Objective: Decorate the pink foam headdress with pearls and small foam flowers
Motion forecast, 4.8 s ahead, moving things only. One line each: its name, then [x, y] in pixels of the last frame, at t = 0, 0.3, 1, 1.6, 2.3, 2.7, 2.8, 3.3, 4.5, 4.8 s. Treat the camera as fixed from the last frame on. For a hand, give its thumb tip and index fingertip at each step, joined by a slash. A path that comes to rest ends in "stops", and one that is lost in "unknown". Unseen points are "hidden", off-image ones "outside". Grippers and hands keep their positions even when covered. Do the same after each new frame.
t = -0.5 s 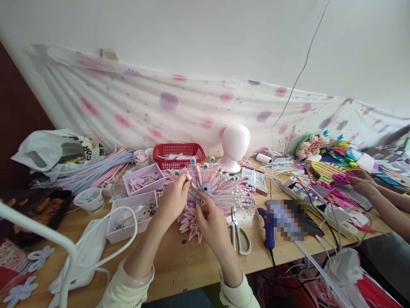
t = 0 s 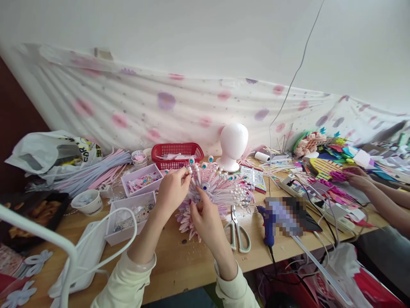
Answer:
left hand: [187, 176]/[191, 177] [186, 175]/[189, 175] [186, 174]/[187, 173] [187, 169]/[187, 167] [187, 181]/[187, 175] [193, 231]/[199, 230] [191, 222]/[194, 217] [189, 178]/[191, 177] [188, 173]/[188, 171] [185, 174]/[185, 169]
right hand: [193, 204]/[193, 188] [194, 204]/[189, 194] [198, 224]/[190, 212] [292, 280]/[294, 294] [287, 228]/[299, 215] [307, 281]/[323, 289] [286, 282]/[297, 286] [217, 215]/[211, 210] [190, 204]/[184, 199] [187, 204]/[184, 191]

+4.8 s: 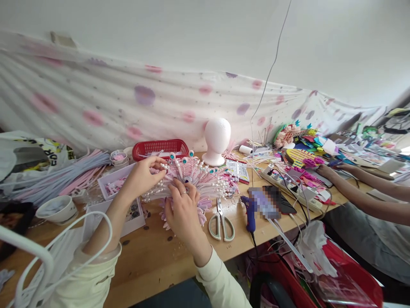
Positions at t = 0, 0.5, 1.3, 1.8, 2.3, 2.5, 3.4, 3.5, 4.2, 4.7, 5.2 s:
left hand: [166, 169]/[166, 164] [170, 168]/[174, 157] [167, 165]/[170, 163] [168, 161]/[169, 158] [168, 162]/[166, 154] [166, 162]/[165, 158] [150, 197]/[157, 185] [149, 211]/[153, 201] [170, 214]/[162, 203] [169, 219]/[170, 213] [185, 191]/[178, 182]
right hand: [170, 200]/[166, 187] [172, 198]/[168, 183] [171, 197]/[166, 186] [173, 200]/[166, 194] [179, 204]/[170, 200] [175, 211]/[165, 207] [214, 223]/[207, 232] [216, 218]/[213, 217] [205, 205]/[203, 203] stops

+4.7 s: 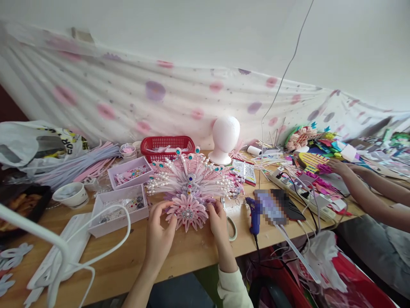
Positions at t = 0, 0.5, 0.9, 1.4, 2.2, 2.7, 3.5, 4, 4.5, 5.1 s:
pink pearl-decorated headdress: [191, 188] [192, 188] [191, 187] [192, 186] [187, 189] [191, 204] [197, 199] [196, 199] [192, 194] [196, 191]
left hand: [172, 214]/[173, 208] [189, 187]/[183, 178] [187, 185]/[186, 184] [188, 184]/[186, 184] [169, 218]/[161, 210] unknown
right hand: [209, 203]/[206, 201] [208, 203]/[206, 201] [208, 202]/[206, 201] [208, 203]/[205, 203] [206, 203]/[201, 203] [194, 228]/[190, 224] [254, 283]/[225, 299] [207, 207]/[216, 191] [207, 223]/[209, 209] [208, 220]/[218, 206]

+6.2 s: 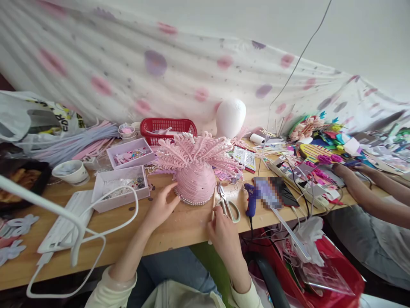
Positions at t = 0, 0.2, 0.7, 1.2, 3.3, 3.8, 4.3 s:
paper cup of blue and pink foam flowers: [127, 133] [127, 133] [127, 133] [127, 133] [127, 134] [129, 134] [152, 147]
thin wooden stick: [213, 212] [222, 211] [219, 200] stops
left hand: [179, 196]/[178, 183] [171, 195]/[173, 191] [209, 214]/[210, 202] [192, 229]/[188, 246] [134, 125]/[125, 112] [135, 121]/[131, 119] [147, 135]/[146, 139]
right hand: [215, 222]/[211, 213] [222, 216]/[220, 212] [233, 201]/[214, 198] [202, 211]/[197, 220] unknown

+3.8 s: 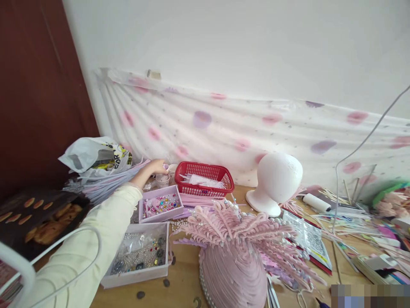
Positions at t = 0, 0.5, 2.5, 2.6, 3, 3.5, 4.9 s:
paper cup of blue and pink foam flowers: [163, 176] [183, 211] [180, 274] stops
paper cup of pink foam flowers: hidden hidden [164, 169] [163, 181] outside outside [130, 295]
left hand: [171, 165]/[168, 163] [182, 197]/[179, 197] [169, 169]/[152, 149] [170, 182]/[147, 159] outside/[140, 266] outside/[131, 278] outside

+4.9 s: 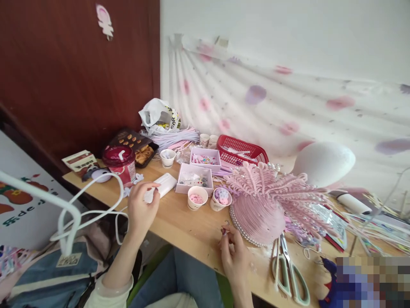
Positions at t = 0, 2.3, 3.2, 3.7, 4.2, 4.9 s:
right hand: [224, 234]/[220, 231] [348, 305]/outside [349, 305]/outside outside outside [276, 235]/[278, 221]

